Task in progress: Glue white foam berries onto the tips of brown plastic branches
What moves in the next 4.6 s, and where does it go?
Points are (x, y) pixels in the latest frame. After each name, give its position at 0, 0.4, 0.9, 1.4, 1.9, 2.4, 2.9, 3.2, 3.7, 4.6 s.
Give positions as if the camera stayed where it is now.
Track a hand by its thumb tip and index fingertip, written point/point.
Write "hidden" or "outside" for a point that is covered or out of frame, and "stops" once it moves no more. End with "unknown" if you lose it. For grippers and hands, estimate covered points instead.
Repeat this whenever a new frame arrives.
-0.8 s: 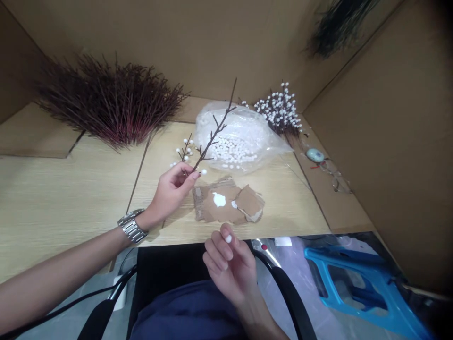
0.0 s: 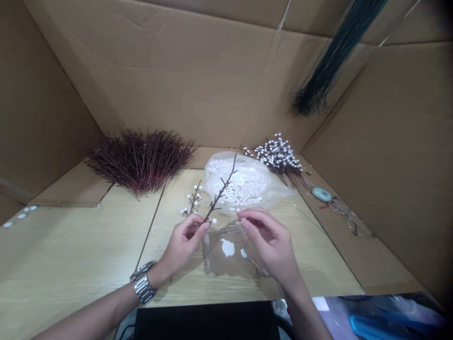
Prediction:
brown plastic branch: (222, 192) (231, 201) (227, 202) (228, 200) (227, 200) (225, 199) (236, 208) (236, 211) (237, 210) (245, 211)
white foam berry: hidden hidden hidden hidden hidden hidden (278, 196) (277, 209) (261, 215) hidden
left hand: (209, 224)/(206, 230) (211, 229)/(208, 237) (215, 230)/(212, 224) (209, 223)/(209, 227) (211, 225)/(207, 223) (209, 221)/(205, 222) (213, 228)/(208, 228) (213, 229)/(207, 230) (215, 231)/(210, 228) (219, 233)/(215, 232)
right hand: (245, 219)/(239, 215) (249, 173)/(249, 176) (253, 173)/(251, 175) (260, 175)/(257, 177) (258, 180)/(256, 183) (253, 178)/(250, 181) (285, 196)/(278, 191) (281, 214)/(277, 205) (257, 216)/(258, 211) (230, 225)/(230, 219)

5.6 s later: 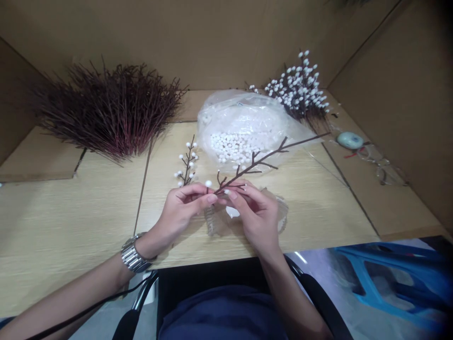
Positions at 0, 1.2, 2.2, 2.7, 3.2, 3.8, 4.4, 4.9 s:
brown plastic branch: (248, 170) (241, 168) (224, 161) (233, 155) (233, 171) (220, 174) (217, 171) (216, 171)
left hand: (218, 196)/(214, 196) (215, 194)/(210, 195) (208, 188)/(203, 193) (209, 190)/(203, 194) (197, 174)/(208, 187) (203, 200)/(202, 191) (205, 194)/(204, 198) (203, 194)/(203, 197)
right hand: (230, 192)/(223, 191) (238, 145)/(233, 149) (214, 146)/(215, 143) (310, 123)/(294, 108) (316, 116)/(307, 132) (263, 116)/(263, 134) (258, 103)/(253, 104) (227, 199)/(223, 191)

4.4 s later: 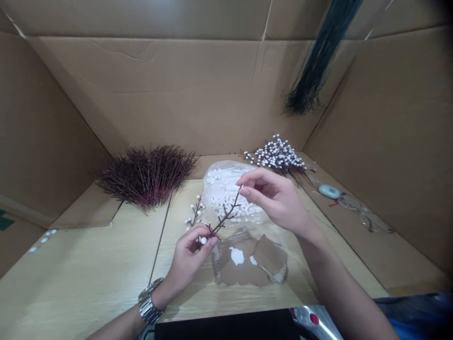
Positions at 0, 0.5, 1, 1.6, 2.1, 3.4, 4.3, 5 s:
brown plastic branch: (224, 220) (223, 219) (224, 218) (227, 219) (229, 218) (233, 220) (234, 219) (225, 223)
white foam berry: hidden (232, 238) (224, 241) (222, 241) (222, 241) (224, 243) (225, 242) (223, 246)
right hand: (240, 189)/(239, 187) (231, 242)/(228, 235) (224, 243)/(221, 235) (223, 248)/(222, 236) (222, 249)/(221, 237) (223, 245)/(224, 238) (224, 245)/(224, 237) (236, 210)/(234, 215)

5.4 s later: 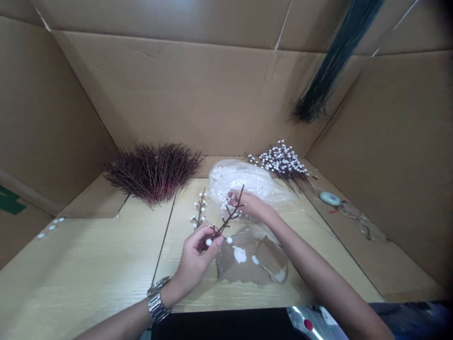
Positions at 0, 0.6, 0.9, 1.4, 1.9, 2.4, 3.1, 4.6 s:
brown plastic branch: (228, 221) (231, 225) (251, 237) (250, 234) (241, 226) (221, 213) (225, 226) (226, 221)
white foam berry: (229, 240) (232, 247) (247, 260) (234, 255) (223, 243) (208, 233) hidden hidden
white foam berry: hidden hidden (276, 202) hidden hidden hidden (234, 234) (228, 237)
left hand: (222, 236)/(219, 241) (227, 239)/(224, 247) (239, 255)/(231, 262) (235, 252)/(236, 248) (235, 247)/(229, 247) (220, 231)/(214, 236) (218, 237)/(214, 240) (219, 234)/(216, 236)
right hand: (229, 202)/(230, 200) (252, 202)/(247, 201) (272, 207)/(266, 207) (274, 209)/(273, 211) (263, 202)/(266, 205) (264, 198)/(263, 198) (235, 236)/(233, 231) (224, 245)/(229, 233)

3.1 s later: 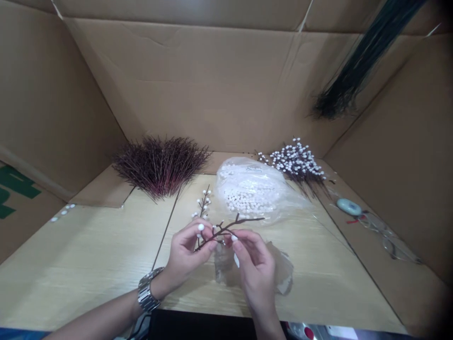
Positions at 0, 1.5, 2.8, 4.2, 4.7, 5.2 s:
brown plastic branch: (225, 229) (226, 224) (232, 232) (239, 240) stops
white foam berry: (234, 238) (227, 240) (230, 247) (234, 252) stops
left hand: (216, 241)/(211, 243) (217, 237)/(215, 238) (221, 243)/(216, 246) (226, 250)/(220, 251) stops
right hand: (234, 240)/(233, 235) (223, 249)/(228, 237) (240, 196)/(236, 196) (237, 251)/(235, 242) stops

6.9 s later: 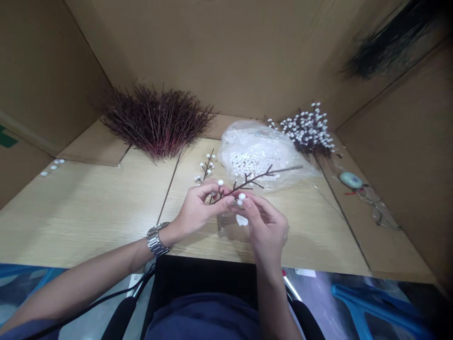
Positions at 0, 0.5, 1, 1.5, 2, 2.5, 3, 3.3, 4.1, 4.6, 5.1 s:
brown plastic branch: (246, 183) (244, 179) (252, 192) (259, 202) (266, 217) (259, 220) (259, 235) (257, 235) (258, 231) (255, 234) (251, 235)
white foam berry: hidden hidden hidden hidden (239, 214) (240, 211) (243, 234) (241, 235) (242, 235) (240, 236) (237, 238)
white foam berry: (239, 202) (238, 201) (245, 210) (251, 218) (274, 222) (261, 228) (268, 241) (266, 240) (265, 240) (264, 242) (260, 245)
white foam berry: (242, 196) (241, 195) (247, 205) (253, 214) (277, 219) (265, 224) (266, 237) (264, 237) (263, 237) (262, 239) (258, 241)
left hand: (234, 199)/(228, 201) (234, 197)/(230, 198) (238, 206)/(233, 207) (240, 215)/(237, 214) (224, 192)/(227, 204) (224, 193)/(233, 205) (224, 193)/(223, 216) (230, 200)/(242, 200) (230, 193)/(238, 198) (223, 187)/(227, 202) (222, 188)/(215, 212)
right hand: (245, 200)/(240, 193) (243, 196)/(238, 193) (280, 193)/(271, 186) (304, 190)/(303, 189) (337, 197)/(331, 200) (319, 204)/(312, 206) (294, 208)/(291, 210) (286, 205)/(283, 210) (284, 207)/(280, 210) (281, 206)/(277, 209) (278, 207)/(273, 207)

